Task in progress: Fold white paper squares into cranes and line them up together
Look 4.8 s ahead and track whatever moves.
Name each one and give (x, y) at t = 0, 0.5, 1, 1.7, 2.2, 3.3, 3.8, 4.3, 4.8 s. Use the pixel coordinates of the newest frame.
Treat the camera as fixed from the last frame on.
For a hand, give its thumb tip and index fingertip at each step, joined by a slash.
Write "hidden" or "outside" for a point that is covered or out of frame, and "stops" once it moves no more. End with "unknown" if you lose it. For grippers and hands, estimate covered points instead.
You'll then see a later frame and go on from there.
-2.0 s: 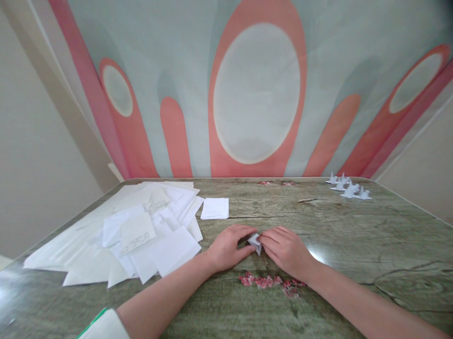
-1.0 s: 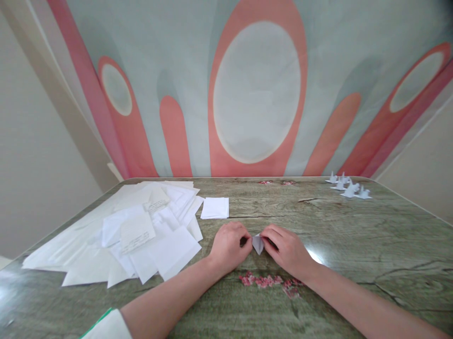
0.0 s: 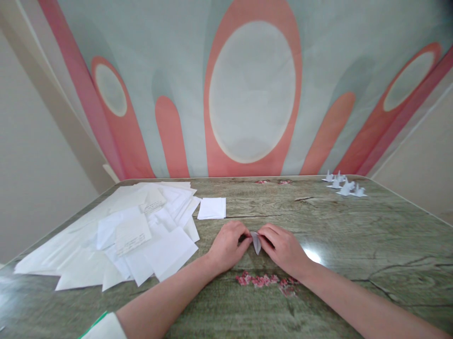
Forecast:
left hand: (251, 240)/(250, 241) (252, 241)/(250, 234) (258, 243)/(255, 232) (259, 243)/(256, 232) (255, 241)/(255, 232) (257, 238)/(255, 239) stops

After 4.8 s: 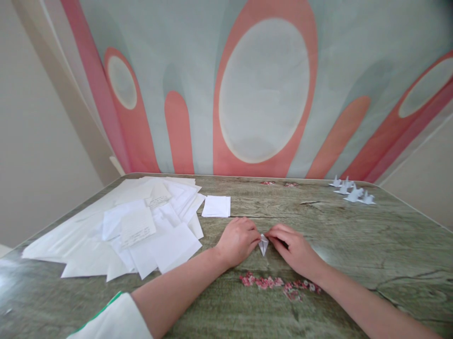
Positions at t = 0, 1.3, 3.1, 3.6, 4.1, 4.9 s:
left hand: (262, 241)/(260, 243) (253, 269)/(267, 255) unknown
right hand: (273, 239)/(264, 241) (271, 246)/(261, 244) (273, 251)/(260, 242) (271, 251)/(258, 244) (268, 249)/(259, 248) (278, 244)/(264, 239)

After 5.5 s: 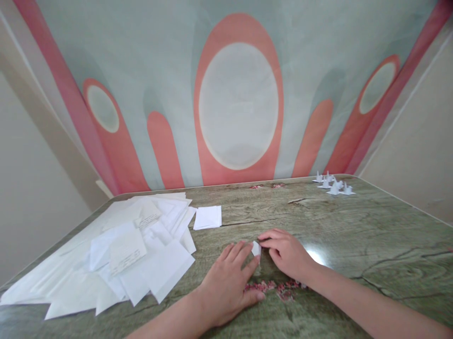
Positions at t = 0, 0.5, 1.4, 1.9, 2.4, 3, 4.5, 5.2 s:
left hand: (266, 298)/(262, 260) (268, 299)/(264, 265) (256, 276)/(259, 253) (248, 265)/(257, 245) (250, 267)/(257, 250) (250, 267)/(254, 249) (252, 269)/(259, 253) (252, 268)/(259, 254)
right hand: (273, 248)/(257, 249) (273, 244)/(262, 249) (261, 249)/(252, 247) (262, 251)/(252, 248) (260, 257)/(251, 248) (259, 256)/(252, 248) (257, 236)/(259, 240) (258, 243)/(256, 245)

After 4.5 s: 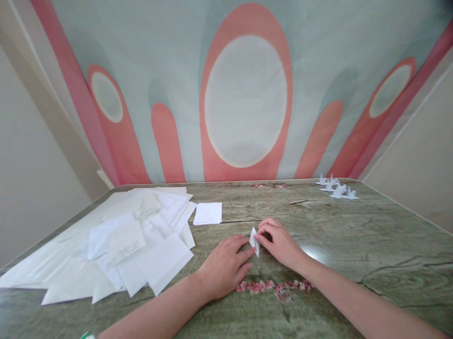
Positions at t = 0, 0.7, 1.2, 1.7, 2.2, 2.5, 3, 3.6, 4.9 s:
left hand: (251, 267)/(258, 252) (251, 266)/(258, 252) (250, 267)/(256, 251) (249, 263)/(257, 251) (249, 262)/(256, 251) (250, 265)/(255, 247) (255, 271)/(257, 244) (258, 276)/(260, 245) (257, 273)/(259, 249)
right hand: (257, 234)/(259, 239) (258, 242)/(255, 244) (258, 248)/(253, 246) (260, 250)/(253, 249) (259, 250)/(255, 250) (260, 252)/(254, 250) (261, 254)/(257, 254) (267, 261)/(257, 255) (267, 254)/(255, 252)

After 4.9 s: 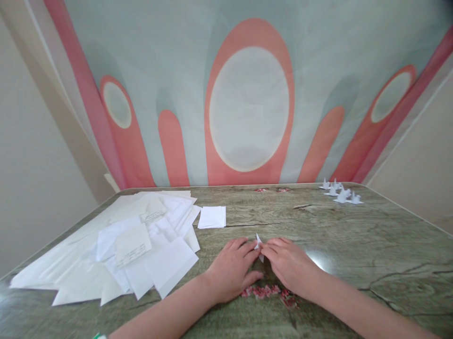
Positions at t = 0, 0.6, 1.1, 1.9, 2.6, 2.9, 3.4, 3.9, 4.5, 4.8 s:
left hand: (263, 278)/(264, 253) (253, 258)/(256, 247) (259, 249)/(255, 243) (262, 232)/(264, 231) (263, 233)/(263, 236) (262, 234)/(262, 229) (259, 237)/(259, 238) stops
right hand: (272, 258)/(260, 256) (260, 250)/(263, 243) (260, 250)/(263, 247) (266, 237)/(267, 247) (265, 240)/(266, 249) (266, 239)/(266, 247) (269, 240)/(268, 247) stops

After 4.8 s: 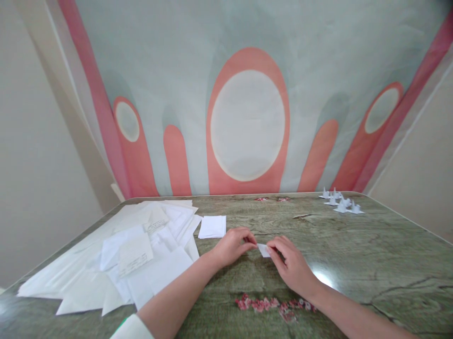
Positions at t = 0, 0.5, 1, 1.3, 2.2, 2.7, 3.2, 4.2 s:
left hand: (259, 248)/(257, 248) (261, 251)/(256, 251) (264, 247)/(262, 242) (265, 248)/(266, 246) (257, 232)/(262, 248) (269, 256)/(261, 241) (269, 257)/(264, 241) (270, 261)/(270, 241)
right hand: (269, 248)/(268, 255) (271, 250)/(270, 257) (269, 247)/(270, 255) (270, 247)/(270, 255) (269, 245)/(269, 253) (270, 243)/(270, 250) (270, 243)/(267, 247) (270, 241)/(263, 247)

